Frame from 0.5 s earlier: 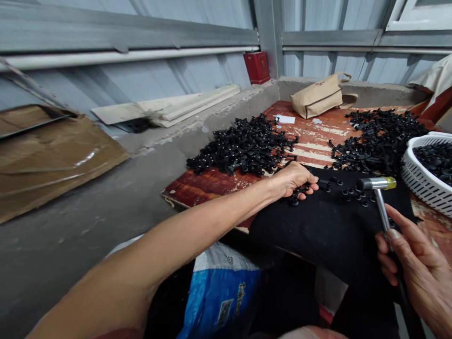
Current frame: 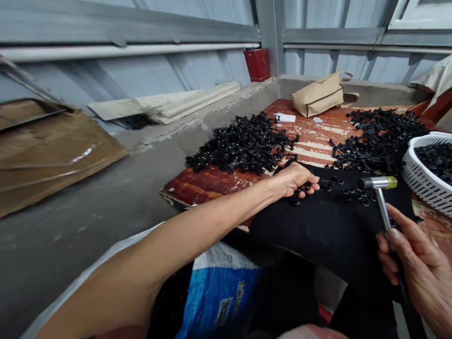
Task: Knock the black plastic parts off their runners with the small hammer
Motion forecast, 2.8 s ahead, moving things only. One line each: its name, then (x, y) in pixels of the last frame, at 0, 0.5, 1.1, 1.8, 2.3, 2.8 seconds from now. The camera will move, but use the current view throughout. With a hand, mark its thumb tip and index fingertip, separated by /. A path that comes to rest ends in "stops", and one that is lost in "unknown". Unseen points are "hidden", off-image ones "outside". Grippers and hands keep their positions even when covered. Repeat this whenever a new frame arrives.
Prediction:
small hammer with yellow tip: (385, 216) (379, 214) (380, 214) (379, 214) (366, 212) (371, 180)
right hand: (389, 228)/(384, 206) (383, 229)/(378, 207) (385, 230)/(380, 207) (382, 228)/(378, 206) (374, 228)/(367, 204) (378, 216)/(373, 182)

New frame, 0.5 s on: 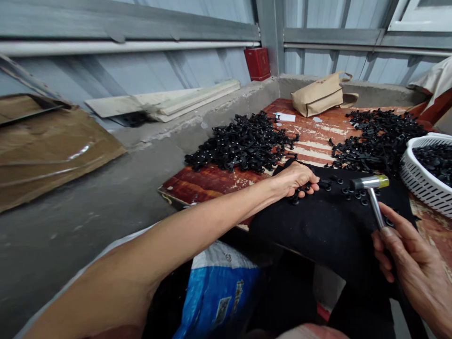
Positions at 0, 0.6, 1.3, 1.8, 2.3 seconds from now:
small hammer with yellow tip: (378, 213) (379, 213) (378, 213) (366, 211) (370, 180)
right hand: (382, 228)/(377, 207) (384, 229)/(379, 207) (381, 227)/(377, 205) (373, 227)/(366, 204) (377, 215)/(373, 182)

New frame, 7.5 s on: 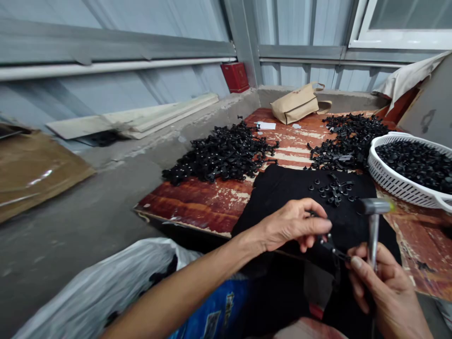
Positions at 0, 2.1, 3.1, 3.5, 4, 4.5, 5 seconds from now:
small hammer with yellow tip: (373, 243) hidden (354, 221) (329, 187) (333, 182) (328, 187) (346, 198)
black cross-shaped plastic runner: (333, 251) (302, 193) (301, 194) (300, 193) (299, 195) (297, 191) (296, 188)
left hand: (334, 232)/(323, 227) (311, 183)/(302, 193) (307, 184)/(299, 193) (307, 184)/(300, 192) (304, 190)/(301, 193) unknown

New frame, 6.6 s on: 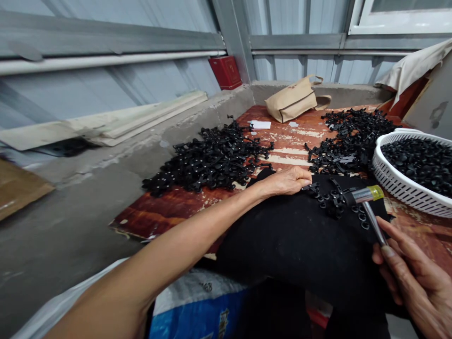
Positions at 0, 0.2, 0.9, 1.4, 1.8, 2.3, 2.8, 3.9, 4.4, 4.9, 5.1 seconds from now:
small hammer with yellow tip: (375, 224) (375, 225) (374, 225) (375, 224) (357, 192) (347, 189) (339, 186) (345, 202) (363, 190) (331, 201) (324, 199)
black cross-shaped plastic runner: (309, 189) (309, 189) (309, 190) (309, 189) (310, 189) (309, 189) (307, 189) (302, 226) (297, 224) (301, 218) (294, 217)
left hand: (308, 183)/(302, 189) (308, 183)/(301, 189) (308, 183)/(303, 191) (308, 184)/(302, 190) (304, 186)/(300, 188) (302, 187)/(298, 186) (304, 186)/(298, 188) (298, 203)/(305, 202) (290, 213)/(281, 229) (301, 211)/(290, 213) (294, 221)/(291, 226)
right hand: (383, 245)/(377, 222) (384, 246)/(377, 222) (385, 246)/(377, 224) (384, 249)/(376, 224) (368, 220)/(357, 192) unknown

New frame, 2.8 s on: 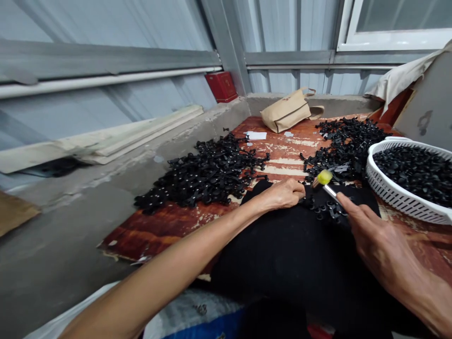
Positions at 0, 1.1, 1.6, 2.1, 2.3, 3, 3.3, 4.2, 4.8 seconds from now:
small hammer with yellow tip: (335, 197) (342, 212) (359, 200) (329, 211) (321, 209) (365, 227) (396, 266) (395, 269) (379, 258)
black cross-shaped plastic runner: (304, 201) (299, 240) (295, 238) (299, 231) (292, 231) (295, 241) (300, 239) (303, 233) (304, 234)
left hand: (301, 197)/(295, 200) (295, 216)/(302, 215) (288, 226)/(278, 244) (299, 224)/(288, 227) (292, 235)/(289, 241) (308, 231)/(301, 243) (311, 228)/(307, 239) (315, 226)/(311, 236) (315, 227)/(309, 234)
right hand: (363, 228)/(341, 195) (343, 230)/(345, 231) (361, 215)/(366, 216) (333, 229)/(337, 225) (322, 226)/(325, 216) (355, 245)/(360, 256) (386, 290)/(379, 283) (386, 291)/(376, 284) (393, 292)/(372, 256)

